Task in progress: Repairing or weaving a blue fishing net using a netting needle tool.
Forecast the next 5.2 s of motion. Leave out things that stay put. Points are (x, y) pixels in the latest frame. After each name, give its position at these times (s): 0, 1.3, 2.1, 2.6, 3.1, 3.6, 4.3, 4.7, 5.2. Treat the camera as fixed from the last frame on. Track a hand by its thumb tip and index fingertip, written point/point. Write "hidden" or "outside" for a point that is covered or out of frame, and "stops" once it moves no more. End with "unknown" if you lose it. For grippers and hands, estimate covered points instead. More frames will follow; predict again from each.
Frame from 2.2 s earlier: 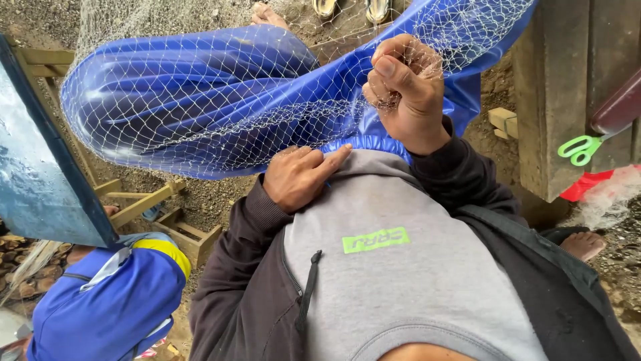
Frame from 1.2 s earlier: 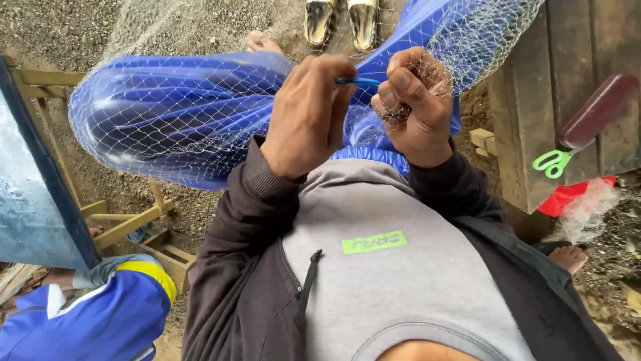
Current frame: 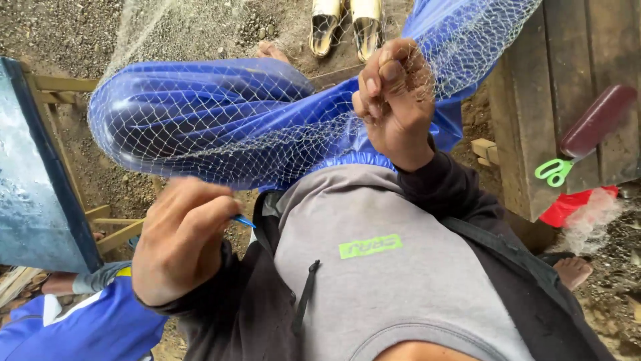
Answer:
blue netting needle: (236, 218) (360, 75) (309, 94) (341, 73) (353, 99) (244, 316) (299, 207) (305, 204) (308, 204)
white mesh fishing net: (295, 125) (260, 118) (186, 108) (203, 105) (234, 105) (292, 118) (285, 119) (278, 116) (277, 118)
left hand: (238, 211)/(245, 207) (385, 77)/(395, 71) (322, 81)/(346, 74) (346, 65)/(359, 54) (378, 94)/(385, 92) (268, 315)/(286, 279) (299, 204)/(319, 174) (302, 203)/(324, 180) (301, 203)/(324, 184)
right hand: (390, 73)/(387, 63) (376, 89)/(382, 65) (389, 80)/(382, 75) (396, 77)/(384, 69) (392, 80)/(382, 76) (368, 68)/(363, 68) (345, 88)/(342, 86) (335, 99)/(334, 98) (338, 99)/(337, 99)

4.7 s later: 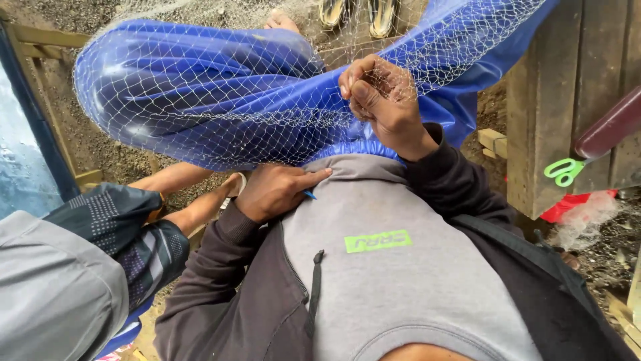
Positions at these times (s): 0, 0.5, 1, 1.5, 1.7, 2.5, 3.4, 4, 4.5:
blue netting needle: (307, 194) (310, 194) (306, 190) (303, 185) (304, 183) (305, 182) (308, 189) (170, 261) (402, 87)
white mesh fishing net: (290, 100) (290, 103) (293, 106) (301, 104) (301, 103) (301, 104) (299, 108) (332, 102) (289, 101)
left hand: (304, 192)/(329, 170) (303, 192)/(329, 175) (301, 193)/(332, 171) (306, 187)/(332, 162) (306, 185)/(332, 159) (306, 186)/(333, 157) (305, 189)/(334, 166) (247, 227)/(223, 213) (404, 88)/(418, 71)
right hand: (355, 87)/(353, 86) (358, 88)/(356, 87) (374, 86)/(372, 86) (399, 81)/(395, 77) (391, 81)/(390, 73) (393, 83)/(396, 77) (384, 88)/(379, 86) (454, 90)/(456, 82) (438, 79)/(435, 76)

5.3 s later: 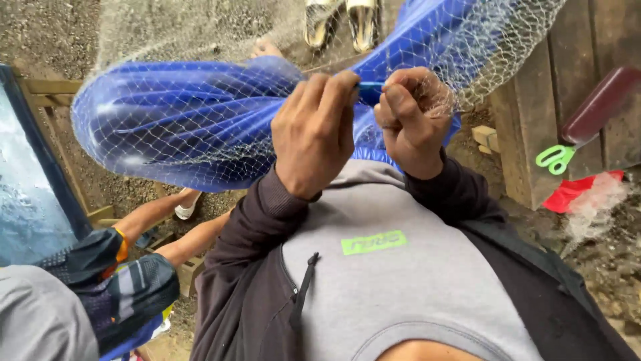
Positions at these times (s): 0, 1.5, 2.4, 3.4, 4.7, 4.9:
blue netting needle: (363, 87) (342, 187) (249, 299) (315, 84) (256, 229) (273, 223)
white mesh fishing net: (255, 115) (282, 110) (298, 117) (197, 114) (278, 124) (265, 125)
left hand: (351, 84)/(353, 75) (354, 176)/(365, 186) (268, 286)/(268, 284) (342, 60)/(356, 61) (253, 214)/(271, 189) (269, 206)/(285, 192)
right hand: (394, 90)/(391, 87) (385, 79)/(381, 74) (396, 76)/(394, 72) (390, 89)/(383, 87) (349, 87)/(345, 83) (320, 108)/(315, 106)

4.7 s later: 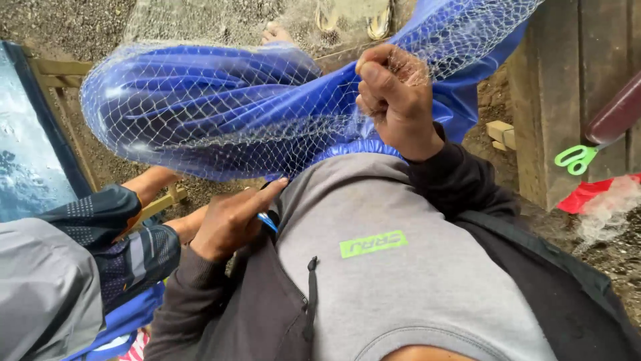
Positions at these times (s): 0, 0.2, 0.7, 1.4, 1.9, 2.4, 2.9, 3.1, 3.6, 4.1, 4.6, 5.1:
blue netting needle: (264, 219) (281, 214) (282, 212) (214, 205) (354, 147) (318, 140) (311, 180) (303, 179) (303, 180) (294, 187) (290, 247) (383, 72)
white mesh fishing net: (290, 112) (278, 113) (275, 107) (289, 107) (272, 99) (312, 99) (311, 106) (312, 106) (311, 108) (311, 108) (325, 109) (263, 97)
left hand: (261, 204)/(281, 179) (277, 196)/(294, 183) (279, 203)/(297, 184) (228, 216)/(221, 185) (343, 142)/(349, 131) (320, 146)/(327, 136) (305, 183)/(312, 178) (298, 183)/(306, 178) (297, 184)/(304, 178) (289, 192)/(296, 185) (302, 210)/(282, 195) (359, 69)/(367, 57)
right hand: (365, 76)/(361, 72) (334, 97)/(329, 95) (336, 97)/(331, 94) (372, 86)/(368, 82) (395, 85)/(390, 82) (408, 83)/(408, 83) (421, 80)/(413, 77) (434, 77)/(413, 79) (428, 80)/(399, 85) (411, 84)/(402, 82) (420, 88)/(413, 81) (423, 86)/(415, 83)

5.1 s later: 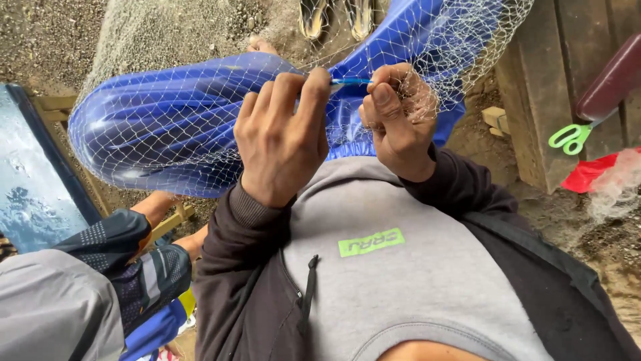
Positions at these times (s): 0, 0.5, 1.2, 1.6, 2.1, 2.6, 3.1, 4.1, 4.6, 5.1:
blue netting needle: (339, 82) (338, 84) (328, 88) (330, 102) (361, 108) (392, 83) (392, 226) (337, 84) (333, 87) (322, 131)
white mesh fishing net: (225, 120) (217, 119) (208, 122) (194, 124) (206, 115) (240, 117) (269, 120) (185, 123) (183, 120) (216, 114)
left hand: (316, 82)/(320, 71) (314, 76)/(322, 67) (332, 88)/(314, 92) (326, 88)/(305, 105) (354, 99)/(341, 102) (366, 78)/(362, 64) (408, 203)/(414, 211) (314, 74)/(320, 73) (311, 74)/(321, 74) (350, 156)/(354, 122)
right hand: (380, 91)/(373, 88) (372, 95)/(366, 90) (372, 101)/(365, 98) (363, 108)/(357, 108) (371, 115)/(368, 101) (383, 91)/(383, 58) (375, 70)/(370, 68) (368, 88)/(364, 83) (367, 89)/(363, 84) (361, 85)/(357, 83)

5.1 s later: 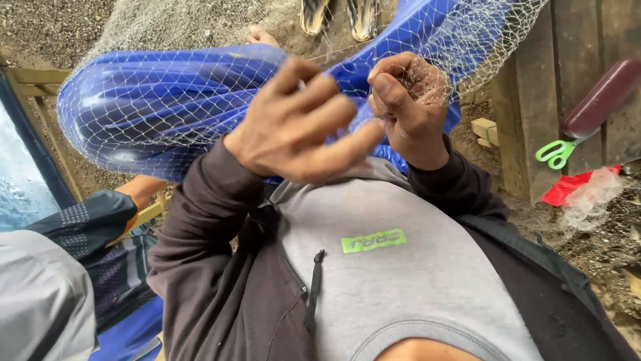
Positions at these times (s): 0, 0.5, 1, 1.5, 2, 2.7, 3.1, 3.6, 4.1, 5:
blue netting needle: (346, 125) (262, 232) (270, 198) (262, 187) (338, 106) (348, 131) (342, 134) (337, 111) (337, 112) (340, 106)
white mesh fishing net: (230, 100) (289, 111) (277, 112) (281, 110) (220, 108) (238, 108) (230, 108) (213, 108) (214, 106) (224, 109)
left hand: (371, 154)/(379, 119) (282, 235)/(294, 216) (271, 202)/(273, 167) (286, 191)/(263, 153) (324, 102)/(328, 101) (348, 118)/(343, 122) (331, 126)/(334, 128) (321, 106)/(327, 99) (328, 108)/(330, 95) (329, 104)/(334, 95)
right hand: (382, 83)/(377, 80) (371, 68)/(365, 66) (344, 88)/(340, 84) (355, 91)/(352, 86) (364, 97)/(360, 91) (359, 108)/(357, 101) (362, 107)/(361, 103) stops

